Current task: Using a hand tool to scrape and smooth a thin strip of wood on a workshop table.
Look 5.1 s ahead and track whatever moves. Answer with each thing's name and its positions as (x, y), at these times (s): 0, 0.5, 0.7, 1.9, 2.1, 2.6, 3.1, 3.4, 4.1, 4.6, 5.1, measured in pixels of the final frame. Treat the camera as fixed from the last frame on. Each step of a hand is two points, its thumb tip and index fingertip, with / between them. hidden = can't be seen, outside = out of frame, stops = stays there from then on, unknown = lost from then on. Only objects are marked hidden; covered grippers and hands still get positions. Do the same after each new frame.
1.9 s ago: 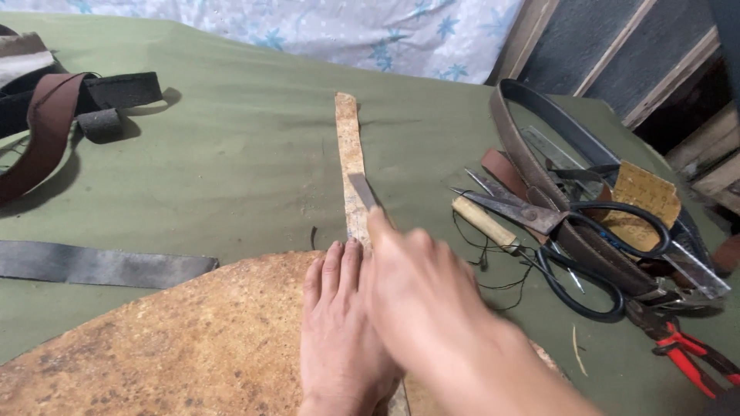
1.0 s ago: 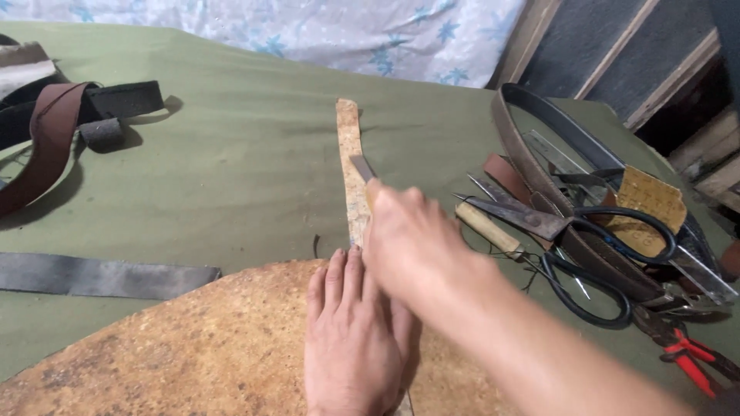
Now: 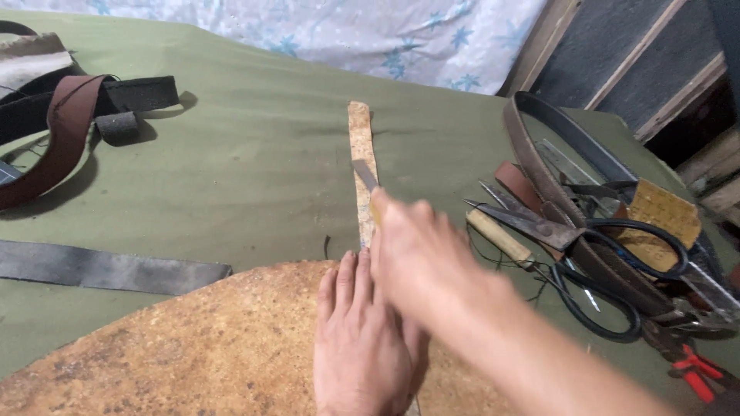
knife with yellow wooden handle: (373, 188) (399, 289) (392, 245) (405, 232) (396, 219) (397, 207) (405, 227) (420, 251) (409, 226) (384, 170) (399, 225)
thin tan strip: (365, 215) (376, 219) (374, 203) (377, 222) (371, 219) (373, 216) (376, 221) (378, 238) (379, 230) (372, 216) (376, 226)
left hand: (407, 308)/(384, 253) (403, 318)/(388, 259) (395, 321)/(387, 261) (408, 323)/(385, 258) (411, 324)/(385, 258) (413, 312)/(387, 257) (407, 324)/(398, 269) (418, 325)/(410, 314) (420, 324)/(412, 281) (420, 327)/(399, 293) (426, 327)/(408, 290)
right hand: (383, 233)/(374, 218) (412, 336)/(394, 278) (410, 309)/(400, 253) (426, 286)/(410, 253) (416, 278)/(397, 247) (409, 255)/(401, 249) (419, 281)/(407, 263) (451, 304)/(429, 299) (418, 294)/(414, 269) (402, 202)/(389, 171) (411, 272)/(404, 242)

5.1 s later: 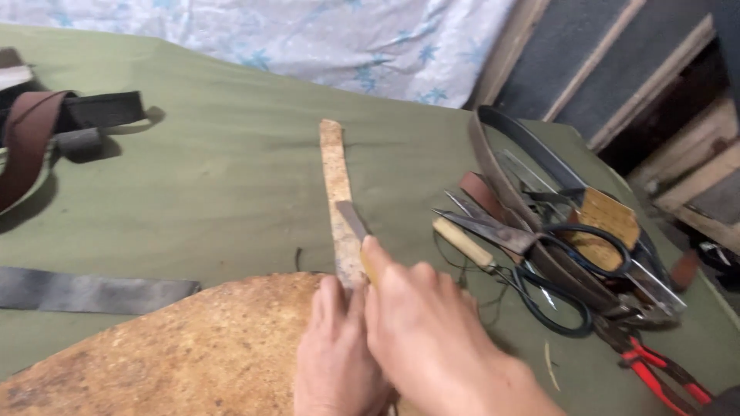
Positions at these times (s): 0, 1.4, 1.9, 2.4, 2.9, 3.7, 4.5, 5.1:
knife with yellow wooden handle: (363, 238) (333, 179) (373, 268) (392, 299) (394, 280) (380, 233) (371, 236) (369, 257)
thin tan strip: (345, 239) (333, 229) (347, 246) (352, 271) (365, 296) (362, 265) (358, 263) (355, 263)
left hand: (394, 335)/(376, 299) (387, 336)/(367, 299) (385, 328)/(373, 290) (359, 345)/(363, 337) (385, 394)/(385, 377) (402, 360)/(378, 294) (408, 363)/(377, 294) (390, 356)/(373, 299)
right hand: (374, 284)/(368, 254) (346, 209)/(339, 189) (384, 312)/(373, 281) (420, 343)/(401, 294) (416, 330)/(401, 284) (395, 276)/(389, 244) (387, 277)/(376, 240) (381, 307)/(374, 263)

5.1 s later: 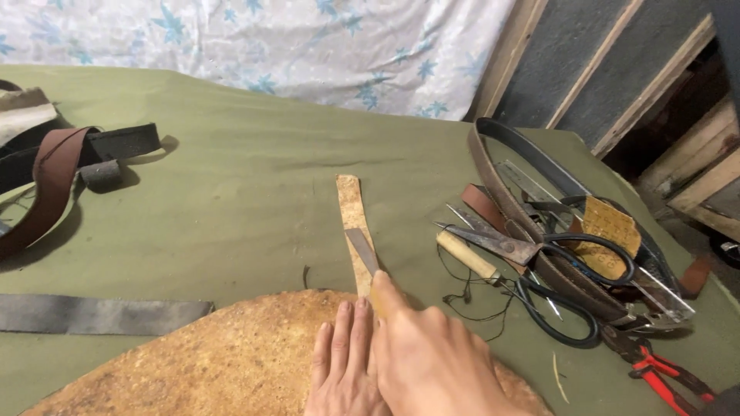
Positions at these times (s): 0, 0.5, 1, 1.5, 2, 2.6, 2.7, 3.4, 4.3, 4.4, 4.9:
knife with yellow wooden handle: (373, 273) (363, 222) (373, 241) (363, 221) (348, 200) (389, 279) (383, 270) (358, 228) (349, 217) (349, 218) (390, 311)
thin tan strip: (362, 277) (355, 249) (363, 270) (360, 269) (364, 285) (370, 283) (368, 282) (360, 279) (361, 291) (361, 289) (367, 285)
left hand: (399, 368)/(380, 312) (409, 365)/(381, 303) (413, 370)/(380, 305) (414, 370)/(380, 305) (414, 366)/(380, 304) (413, 377)/(385, 312) (412, 380)/(388, 311) (413, 368)/(383, 307) (411, 370)/(378, 309) (412, 370)/(379, 310) (399, 378)/(384, 315)
right hand: (386, 321)/(379, 278) (387, 269)/(369, 247) (385, 281)/(378, 262) (374, 263)/(369, 230) (361, 226)/(354, 204) (403, 320)/(396, 274) (396, 317)/(391, 270) (367, 264)/(364, 234) (359, 244)/(354, 225) (359, 245)/(356, 230) (408, 365)/(397, 311)

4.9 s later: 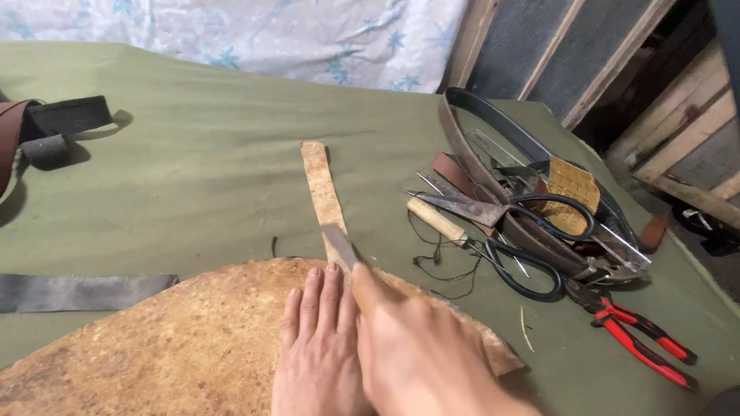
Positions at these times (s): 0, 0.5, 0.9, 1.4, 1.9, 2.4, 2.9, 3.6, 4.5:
knife with yellow wooden handle: (353, 266) (311, 193) (359, 273) (318, 195) (352, 268) (373, 240) (427, 257) (360, 245) (320, 203)
thin tan strip: (333, 246) (315, 233) (332, 249) (320, 237) (329, 250) (334, 260) (329, 219) (327, 230) (312, 210)
left hand: (369, 336)/(350, 274) (373, 326)/(344, 267) (377, 337)/(348, 274) (373, 325)/(343, 266) (371, 332)/(347, 274) (383, 328)/(352, 288) (345, 232)/(314, 187) (365, 313)/(335, 259) (368, 323)/(345, 255)
right hand: (370, 314)/(361, 267) (324, 229)/(319, 217) (369, 314)/(368, 260) (331, 240)/(329, 206) (364, 315)/(361, 277) (380, 266)/(378, 223) (438, 299)/(440, 249) (377, 298)/(369, 278) (312, 262)/(328, 229)

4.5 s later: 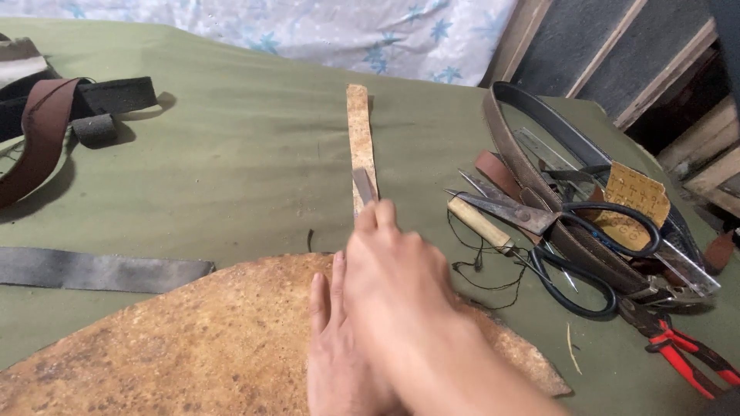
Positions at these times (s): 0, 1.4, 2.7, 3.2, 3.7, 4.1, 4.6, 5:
knife with yellow wooden handle: (369, 198) (386, 234) (385, 253) (389, 258) (377, 223) (370, 196) (390, 244) (372, 179)
right hand: (358, 259)/(375, 226) (389, 289)/(388, 275) (363, 305)/(380, 255) (371, 303)/(383, 258) (358, 282)/(388, 237) (386, 273)/(377, 202) (387, 307)/(385, 260) (383, 226)/(369, 193)

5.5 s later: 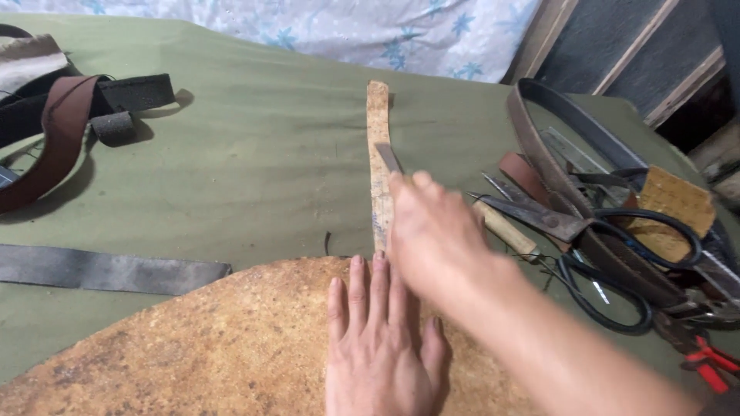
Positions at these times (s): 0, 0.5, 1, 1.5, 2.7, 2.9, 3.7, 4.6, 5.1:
knife with yellow wooden handle: (397, 172) (417, 229) (384, 149) (404, 220) (417, 271) (413, 252) (407, 214) (391, 174) (409, 246)
left hand: (438, 324)/(399, 258) (425, 338)/(409, 264) (433, 317)/(396, 258) (425, 339)/(404, 260) (416, 341)/(406, 268) (429, 343)/(403, 268) (434, 329)/(398, 263) (431, 316)/(394, 257) (424, 337)/(401, 264)
right hand: (414, 224)/(397, 181) (426, 295)/(412, 238) (399, 200)/(387, 172) (422, 290)/(401, 229) (415, 341)/(411, 273) (422, 315)/(410, 258) (416, 270)/(406, 222) (397, 226)/(390, 188) (419, 320)/(404, 259)

